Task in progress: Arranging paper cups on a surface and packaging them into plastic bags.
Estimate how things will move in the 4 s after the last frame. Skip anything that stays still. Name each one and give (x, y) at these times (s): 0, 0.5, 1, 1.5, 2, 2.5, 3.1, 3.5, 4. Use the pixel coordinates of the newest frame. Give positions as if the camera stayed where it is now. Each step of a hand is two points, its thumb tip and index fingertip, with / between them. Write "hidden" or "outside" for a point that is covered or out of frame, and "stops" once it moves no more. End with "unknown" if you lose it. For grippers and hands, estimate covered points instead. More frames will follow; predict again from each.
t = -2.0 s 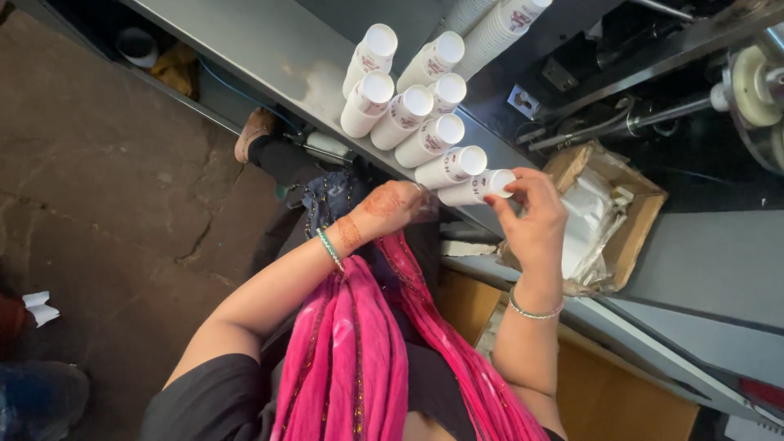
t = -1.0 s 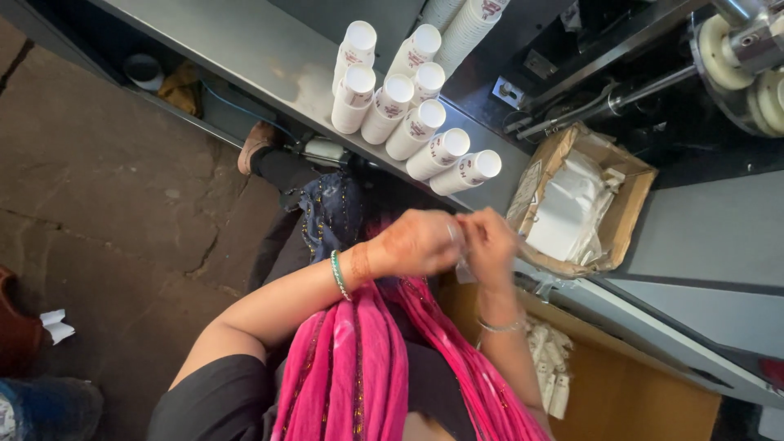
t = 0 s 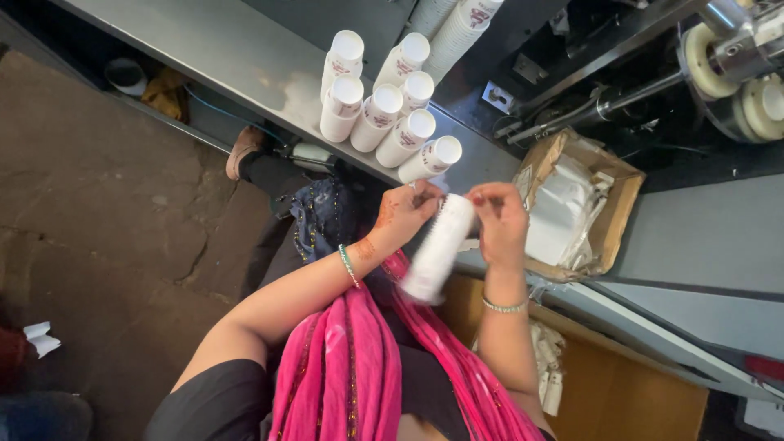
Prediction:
stack of white paper cups: (439, 247) (426, 277) (518, 327) hidden hidden hidden hidden hidden hidden
stack of white paper cups: (414, 92) (414, 92) (414, 92) (414, 92) (414, 92) (422, 97) (420, 94) (450, 181) (451, 178)
clear plastic bag: (435, 255) (434, 269) (519, 329) hidden hidden hidden hidden hidden hidden
clear plastic bag: hidden hidden hidden (543, 207) (451, 231) (434, 255) (430, 260) (417, 261) (442, 279)
left hand: (434, 201)/(437, 194) (458, 268)/(458, 241) (453, 236)/(449, 234) (450, 237)/(445, 234) (454, 212)/(453, 209) (434, 232)/(419, 233) (434, 234)/(423, 235) (422, 234)/(423, 234) (446, 234)/(461, 213)
right hand: (471, 200)/(478, 197) (502, 214)/(505, 216) (534, 256)/(537, 251) (540, 208)/(544, 206) (471, 248)/(472, 244) (414, 90)/(427, 83) (422, 99)/(433, 86) (474, 187)/(476, 172) (452, 240)/(454, 234)

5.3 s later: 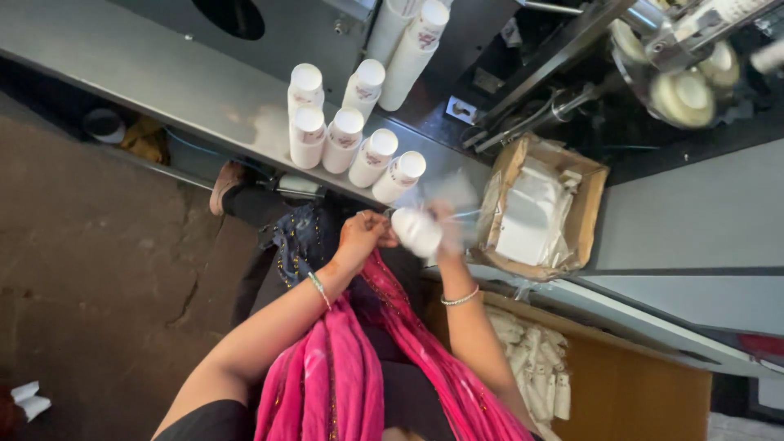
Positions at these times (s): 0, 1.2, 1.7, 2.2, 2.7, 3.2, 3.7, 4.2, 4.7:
stack of white paper cups: (416, 230) (515, 329) hidden hidden hidden hidden hidden hidden hidden
clear plastic bag: (435, 214) (514, 332) hidden hidden hidden hidden hidden hidden hidden
clear plastic bag: hidden hidden (514, 220) (513, 222) (453, 274) (458, 209) (470, 255) (481, 257) (482, 298)
clear plastic bag: hidden hidden hidden hidden hidden hidden (415, 275) (409, 288) (403, 297)
left hand: (390, 220)/(392, 219) (420, 253)/(419, 251) (416, 253)/(414, 252) (418, 258)/(416, 259) (448, 240)/(452, 232) (404, 212)/(405, 224) (429, 228)/(433, 237) (426, 240)/(425, 241) (434, 235)/(419, 242)
right hand: (427, 207)/(426, 201) (512, 278)/(515, 276) (514, 217)/(518, 215) (518, 212)/(517, 208) (474, 269)/(476, 258) (469, 271)/(470, 268) (475, 278)/(478, 271) (497, 265)/(496, 263) (480, 281)/(468, 271)

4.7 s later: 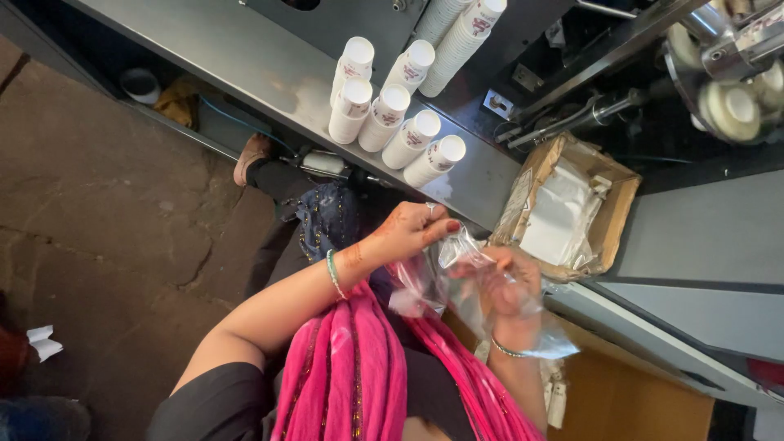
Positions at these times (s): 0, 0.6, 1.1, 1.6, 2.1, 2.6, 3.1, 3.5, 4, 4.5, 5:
stack of white paper cups: (434, 160) (434, 160) (434, 160) (434, 160) (430, 240) (429, 291) (524, 338) hidden hidden hidden hidden
stack of white paper cups: (409, 67) (409, 67) (409, 67) (409, 67) (409, 67) (409, 67) (409, 67) (409, 67) (409, 67) (449, 152) (445, 169)
clear plastic bag: (496, 294) (465, 282) (451, 257) (450, 204) (431, 258) (442, 280) (524, 340) hidden hidden hidden hidden
clear plastic bag: (416, 284) (416, 272) hidden hidden hidden (387, 281) (372, 238) (346, 197) (329, 198) (359, 243) (419, 249)
left hand: (455, 227)/(439, 232) (435, 222)/(439, 219) (442, 237)/(432, 233) (438, 173)/(438, 172) (416, 198)/(418, 195) (456, 262)/(460, 243) (389, 192)/(389, 191) (344, 136)/(334, 125) (346, 149)/(336, 145) (379, 215)/(369, 211) (433, 218)/(427, 216)
right hand: (501, 276)/(489, 265) (465, 233)/(458, 237) (454, 214)/(455, 216) (468, 143)/(471, 141) (443, 188)/(444, 187) (486, 211)/(491, 214) (518, 286)/(524, 281) (405, 126)/(410, 106) (429, 93)/(433, 77) (459, 154)/(472, 138) (427, 254)/(430, 239)

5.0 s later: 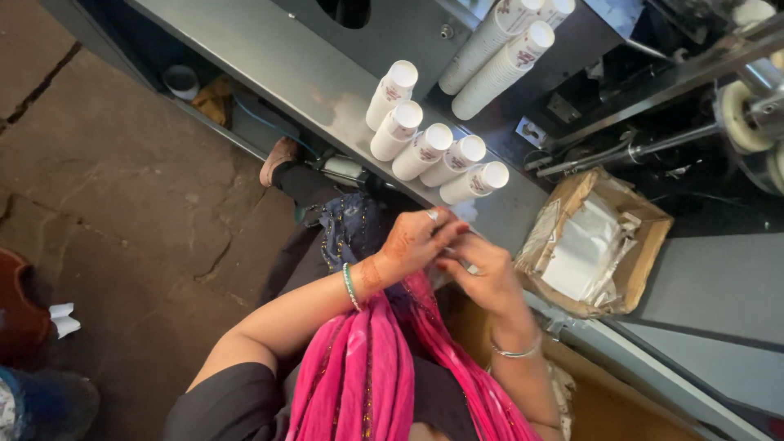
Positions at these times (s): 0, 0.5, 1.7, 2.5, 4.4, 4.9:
stack of white paper cups: (474, 184) (474, 184) (474, 184) (445, 283) hidden hidden
clear plastic bag: (443, 260) (477, 271) (517, 202) (440, 289) hidden hidden
left hand: (459, 231)/(453, 227) (456, 233)/(451, 231) (474, 182)/(478, 183) (475, 240)/(478, 228) (476, 221)/(479, 221) (480, 212)/(485, 211)
right hand: (451, 265)/(455, 251) (506, 269)/(482, 262) (515, 168)/(518, 166) (497, 235)/(497, 232) outside unknown

